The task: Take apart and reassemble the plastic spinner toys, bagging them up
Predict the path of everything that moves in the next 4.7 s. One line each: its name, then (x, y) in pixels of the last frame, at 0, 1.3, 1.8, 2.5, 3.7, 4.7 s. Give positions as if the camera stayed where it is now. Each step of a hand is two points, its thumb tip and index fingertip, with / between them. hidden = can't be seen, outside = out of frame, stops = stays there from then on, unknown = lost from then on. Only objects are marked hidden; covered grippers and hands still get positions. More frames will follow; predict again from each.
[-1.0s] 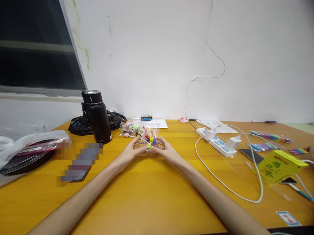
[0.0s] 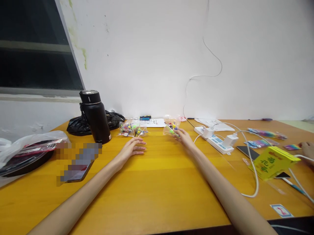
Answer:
clear bag of colorful spinners: (172, 127) (181, 129) stops
clear plastic spinner bag: (133, 129) (133, 129) (133, 129) (135, 130) (145, 135) (144, 141)
green plastic spinner: hidden hidden hidden hidden (148, 140) (148, 148)
left hand: (141, 140)/(142, 140) (138, 140)/(139, 138) (136, 136)/(132, 127) (130, 132)/(129, 133) (139, 136)/(136, 127) (140, 137)/(134, 125)
right hand: (174, 130)/(175, 129) (185, 132)/(189, 127) (188, 131)/(194, 128) (200, 126)/(200, 122) (155, 142)/(152, 132) (153, 147)/(152, 141)

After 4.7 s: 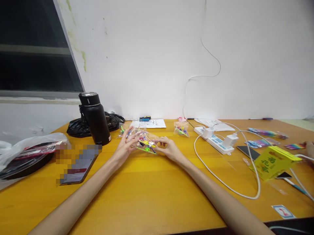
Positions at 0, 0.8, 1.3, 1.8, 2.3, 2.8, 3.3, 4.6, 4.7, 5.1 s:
clear plastic spinner bag: (144, 142) (144, 142) (140, 140) (131, 132) (140, 138) (141, 138) (144, 140) (143, 144) stops
blue plastic spinner: hidden (153, 150) (162, 157) stops
green plastic spinner: (147, 149) (148, 150) (154, 159) stops
black plastic spinner: hidden (143, 146) (150, 156) stops
left hand: (139, 138)/(133, 126) (140, 139)/(136, 127) (133, 134)/(132, 125) (122, 128)/(122, 121) (131, 131)/(132, 124) (131, 132)/(132, 125) (136, 135)/(136, 128) (130, 133)/(130, 132) (130, 133)/(129, 131) (128, 131)/(129, 130)
right hand: (153, 148)/(152, 142) (153, 151)/(149, 143) (159, 146)/(158, 147) (158, 147)/(159, 149) (154, 141)/(155, 137) (153, 143)/(154, 143) (154, 142)/(151, 138) (154, 144)/(151, 140) stops

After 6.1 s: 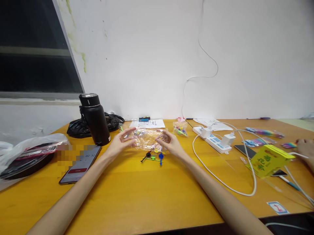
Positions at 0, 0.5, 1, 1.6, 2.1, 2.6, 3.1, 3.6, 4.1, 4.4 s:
clear plastic spinner bag: (146, 139) (148, 139) (148, 139) (147, 145) (143, 143) (129, 140) (130, 144) (120, 146) stops
left hand: (136, 140)/(136, 129) (139, 148)/(140, 130) (138, 148)/(140, 130) (146, 157)/(146, 132) (143, 153)/(141, 129) (128, 148)/(123, 129) (128, 152)/(127, 133) (131, 150)/(132, 133) (147, 154)/(155, 148) (158, 164)/(162, 147)
right hand: (157, 140)/(156, 131) (156, 143)/(157, 132) (156, 143)/(157, 132) (153, 148)/(151, 134) (154, 144)/(151, 133) (158, 139)/(155, 133) (161, 138)/(158, 136) (165, 139)/(162, 138) (163, 143)/(164, 145) (165, 141)/(164, 143)

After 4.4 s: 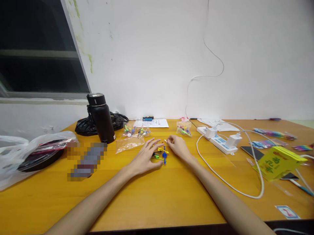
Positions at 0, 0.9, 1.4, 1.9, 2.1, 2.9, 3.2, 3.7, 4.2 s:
white spinner stick: (166, 142) (163, 138) (150, 140) (152, 124) (150, 133) (157, 146) (157, 144) (156, 146) (156, 147)
white spinner disc: hidden (162, 140) (153, 138) (152, 124) (150, 133) (157, 150) (155, 143) (154, 145) (153, 147)
left hand: (161, 163)/(165, 146) (156, 150)/(158, 144) (155, 143)/(154, 141) (155, 128)/(152, 126) (152, 135)/(149, 133) (156, 146)/(155, 141) (156, 145)/(157, 142) (155, 144)/(156, 147) (154, 145)/(153, 150)
right hand: (168, 140)/(167, 142) (163, 135)/(162, 136) (152, 139)/(153, 138) (153, 124)/(152, 124) (151, 132)/(150, 132) (156, 147)/(152, 145) (157, 144)/(154, 141) (156, 141)/(155, 144) (156, 144)/(155, 146)

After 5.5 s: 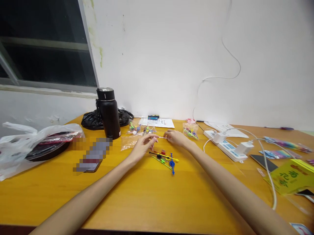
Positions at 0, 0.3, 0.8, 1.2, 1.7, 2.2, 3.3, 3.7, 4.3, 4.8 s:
white spinner stick: (161, 137) (163, 137) (166, 138) stops
white spinner disc: (155, 139) (156, 140) (175, 140) (186, 140) stops
red spinner stick: (162, 153) (162, 153) (162, 153) (162, 153) (162, 153) hidden (159, 152) (158, 145) (162, 144) (162, 144)
red spinner disc: (163, 153) (163, 153) (163, 153) (163, 153) (163, 153) hidden (159, 152) (157, 144) (161, 144) (161, 143)
left hand: (158, 139)/(158, 139) (157, 138)/(158, 142) (157, 138)/(162, 143) (159, 146)/(161, 146) (159, 150)/(162, 150) (163, 158)/(167, 157) (160, 152)/(160, 151) (158, 143)/(158, 144) (159, 146)/(163, 140) (159, 145)/(162, 140)
right hand: (169, 138)/(165, 138) (161, 138)/(155, 134) (163, 146)/(158, 142) (186, 141)/(183, 140) (187, 140)/(184, 138) (173, 151)/(169, 151) (162, 153)/(163, 156) (164, 149)/(163, 148) (166, 145)/(165, 143) (163, 149)/(158, 139)

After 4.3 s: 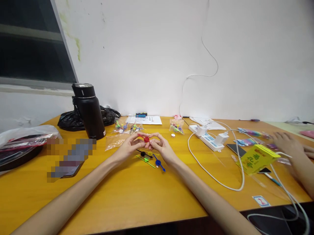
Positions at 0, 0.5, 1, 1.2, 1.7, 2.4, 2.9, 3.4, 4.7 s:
red spinner stick: (147, 140) (147, 140) (146, 142) (146, 138) (146, 140) (156, 126) (148, 134) hidden hidden
red spinner disc: (147, 140) (146, 139) (146, 139) (144, 137) (143, 142) (139, 136) (141, 137) (143, 137) (177, 141)
yellow plastic spinner: (150, 153) (150, 153) (150, 153) (150, 153) (150, 153) (150, 153) (150, 153) (150, 153) (142, 139)
left hand: (144, 142)/(149, 136) (144, 141)/(147, 136) (144, 142)/(148, 139) (144, 140)/(146, 139) (142, 139)/(141, 146) (141, 135)/(140, 138) (142, 136)/(141, 137) (141, 135)/(144, 140) (143, 138)/(143, 139)
right hand: (151, 140)/(150, 139) (146, 144)/(143, 135) (146, 142)/(144, 137) (147, 137)/(143, 137) (146, 138)/(144, 141) (158, 129)/(157, 129) (150, 135)/(147, 132) (145, 139)/(142, 136) (144, 141)/(142, 140)

